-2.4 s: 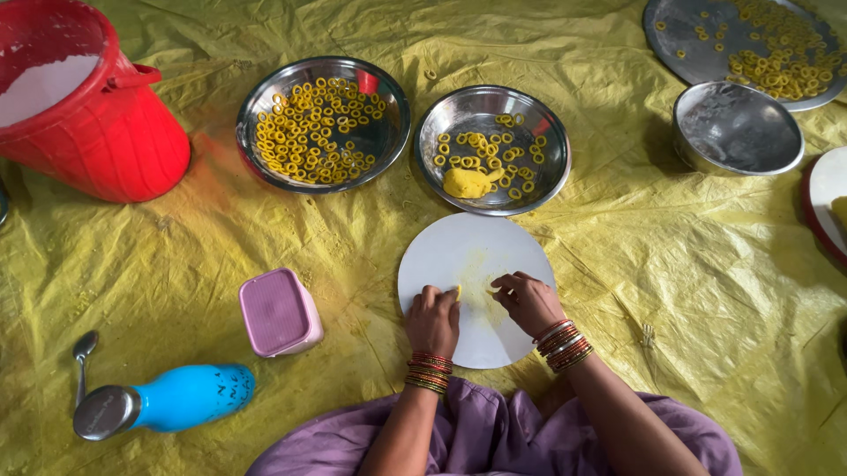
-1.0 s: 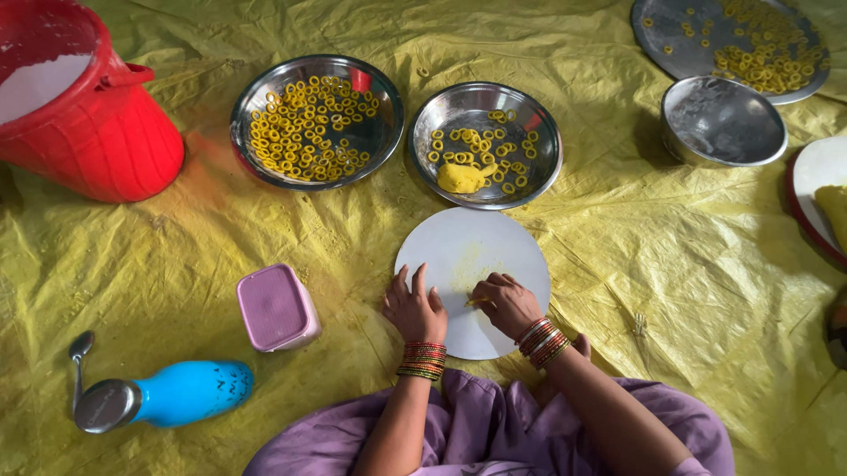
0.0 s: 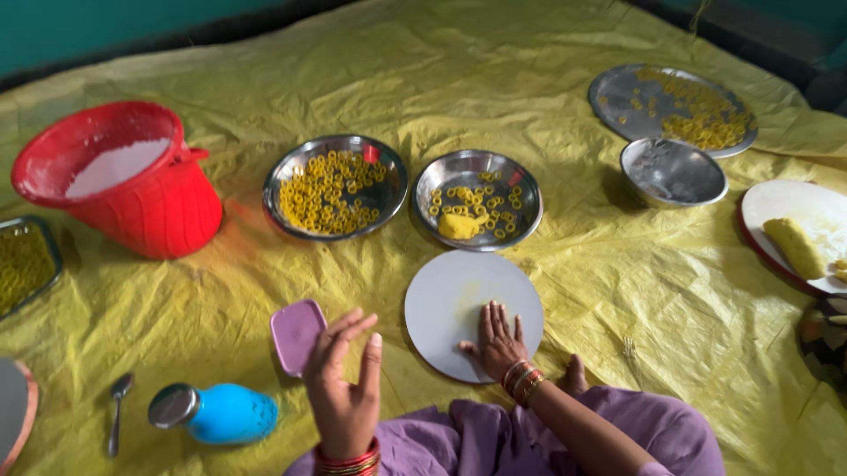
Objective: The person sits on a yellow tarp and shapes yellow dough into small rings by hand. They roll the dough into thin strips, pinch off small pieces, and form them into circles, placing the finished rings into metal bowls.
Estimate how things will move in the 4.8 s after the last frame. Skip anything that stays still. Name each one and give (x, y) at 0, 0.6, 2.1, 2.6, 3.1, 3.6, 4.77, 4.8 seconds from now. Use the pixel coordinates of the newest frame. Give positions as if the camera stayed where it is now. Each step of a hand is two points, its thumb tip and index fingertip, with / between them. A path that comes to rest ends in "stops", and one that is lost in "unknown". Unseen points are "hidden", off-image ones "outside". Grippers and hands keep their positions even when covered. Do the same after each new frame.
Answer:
left hand: (372, 342)/(368, 326) (436, 339)/(426, 327) (413, 319)/(400, 311) stops
right hand: (459, 343)/(487, 305) (465, 315)/(506, 290) (442, 350)/(480, 313) (432, 342)/(470, 307) (426, 345)/(461, 308) (435, 349)/(475, 313) (438, 329)/(469, 293) (440, 321)/(473, 287)

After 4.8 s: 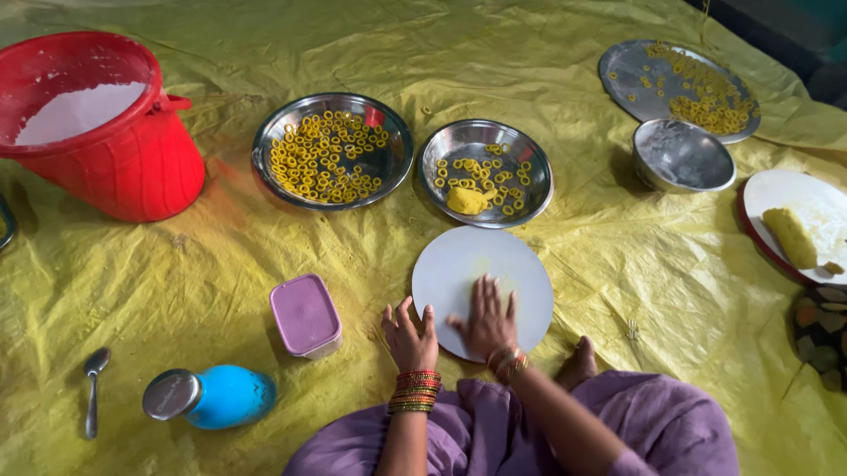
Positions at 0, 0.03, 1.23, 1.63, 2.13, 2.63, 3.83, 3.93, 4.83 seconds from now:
small yellow dough piece: hidden hidden (494, 287) (486, 305) (477, 310) hidden (479, 312) (479, 314) (483, 297)
left hand: (430, 309)/(408, 300) (430, 309)/(408, 300) (434, 311)/(404, 297) (437, 313)/(406, 297) (440, 317)/(407, 298) (439, 318)/(408, 299) (466, 314)/(467, 292) (470, 318)/(472, 296) (479, 314)/(474, 308)
right hand: (449, 317)/(481, 280) (452, 308)/(485, 274) (489, 291)/(522, 261) (464, 349)/(501, 313) (465, 345)/(495, 304) (441, 345)/(466, 301) (497, 324)/(495, 320) (494, 323)/(493, 320) (502, 299)/(493, 295)

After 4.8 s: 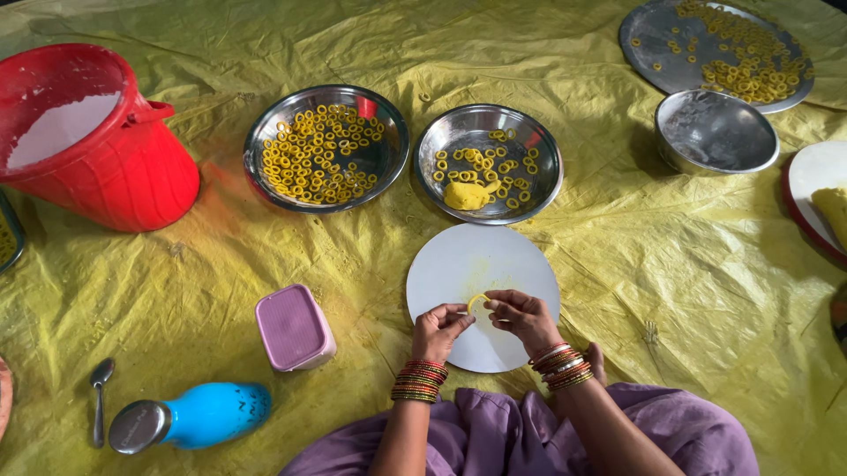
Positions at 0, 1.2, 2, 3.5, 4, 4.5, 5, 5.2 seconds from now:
small yellow dough piece: (478, 299) (474, 308) (477, 313) (476, 314) (473, 313) (472, 316) (475, 315) (507, 261)
left hand: (472, 318)/(468, 311) (470, 310)/(470, 297) (475, 317)/(476, 301) (470, 314)/(464, 294) (466, 309)/(463, 293) (466, 306)/(462, 294) (454, 294)/(451, 291) (455, 292)/(452, 289)
right hand: (497, 302)/(489, 296) (490, 309)/(483, 311) (487, 313)/(483, 311) (491, 301)/(486, 295) (484, 305)/(474, 308) (482, 308)/(473, 309) (487, 308)/(481, 306) (515, 256)/(511, 257)

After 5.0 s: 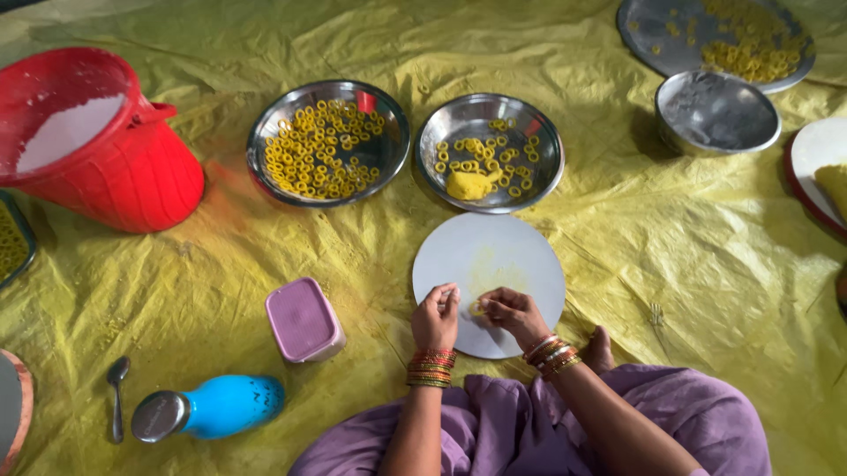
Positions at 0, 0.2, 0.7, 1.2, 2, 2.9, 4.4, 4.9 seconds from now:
small yellow dough piece: (478, 311) (507, 256) hidden hidden hidden hidden hidden hidden
left hand: (456, 290)/(453, 287) (457, 288)/(454, 285) (459, 297)/(458, 292) (454, 296)/(455, 295) (449, 289)/(448, 285) (426, 284)/(422, 274) (419, 282)/(410, 272) (412, 277)/(410, 269)
right hand: (489, 303)/(484, 302) (516, 251)/(512, 251) (485, 177)/(485, 162) (494, 188)/(490, 174) (488, 298)/(480, 285) (459, 262)/(495, 228) (465, 246)/(503, 221) (443, 309)/(475, 273)

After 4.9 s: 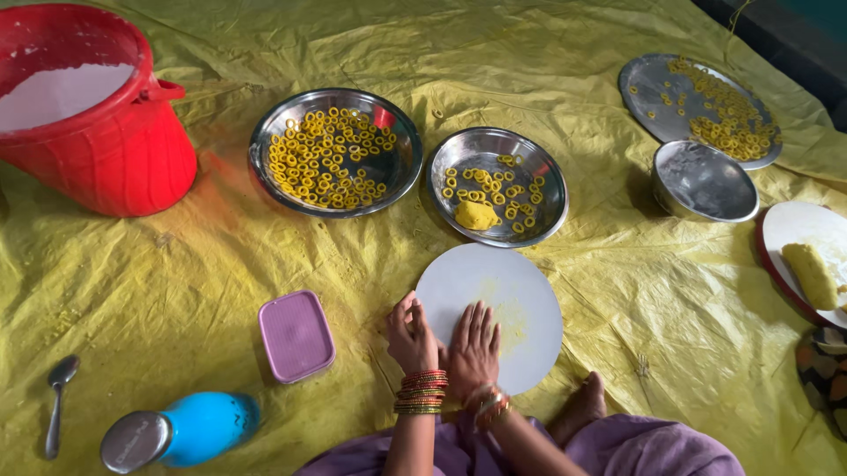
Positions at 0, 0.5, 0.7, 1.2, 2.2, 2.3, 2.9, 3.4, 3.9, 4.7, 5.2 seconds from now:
yellow dough piece: hidden hidden hidden hidden (459, 340) (459, 341) (501, 354) (501, 339) (500, 325) (476, 288) (475, 336)
left hand: (415, 303)/(411, 294) (414, 302)/(415, 295) (416, 303)/(416, 297) (414, 303)/(414, 298) (417, 305)/(417, 297) (416, 305)/(416, 297) (417, 304)/(413, 300) (409, 303)/(401, 297) (416, 305)/(407, 297) (413, 305)/(393, 298) (413, 309)/(390, 302)
right hand: (437, 339)/(473, 305) (453, 281)/(500, 257) (436, 345)/(469, 303) (476, 262)/(520, 241) (445, 351)/(482, 318) (442, 353)/(481, 319) (437, 343)/(470, 302) (458, 263)/(495, 240) (441, 273)/(476, 246) (470, 258)/(511, 232) (436, 332)/(471, 293)

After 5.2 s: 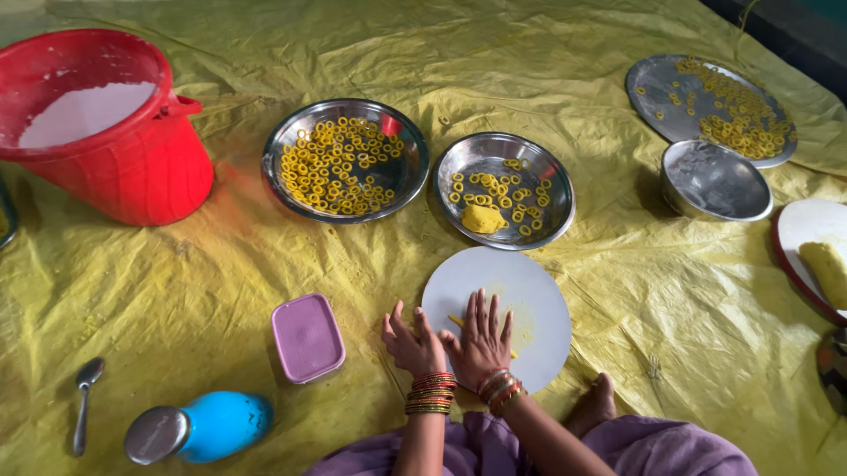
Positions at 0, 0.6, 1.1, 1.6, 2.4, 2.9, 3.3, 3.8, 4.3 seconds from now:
yellow dough piece: (480, 336) (471, 310) (498, 296) (473, 317) (487, 294) (495, 342) (498, 333) (492, 311) (495, 315)
right hand: (442, 332)/(477, 294) (464, 303)/(505, 279) (506, 272)/(550, 249) (462, 324)/(503, 294) (474, 283)/(514, 261) (435, 352)/(462, 307) (440, 329)/(471, 291) (445, 299)/(483, 268) (456, 304)/(490, 272)

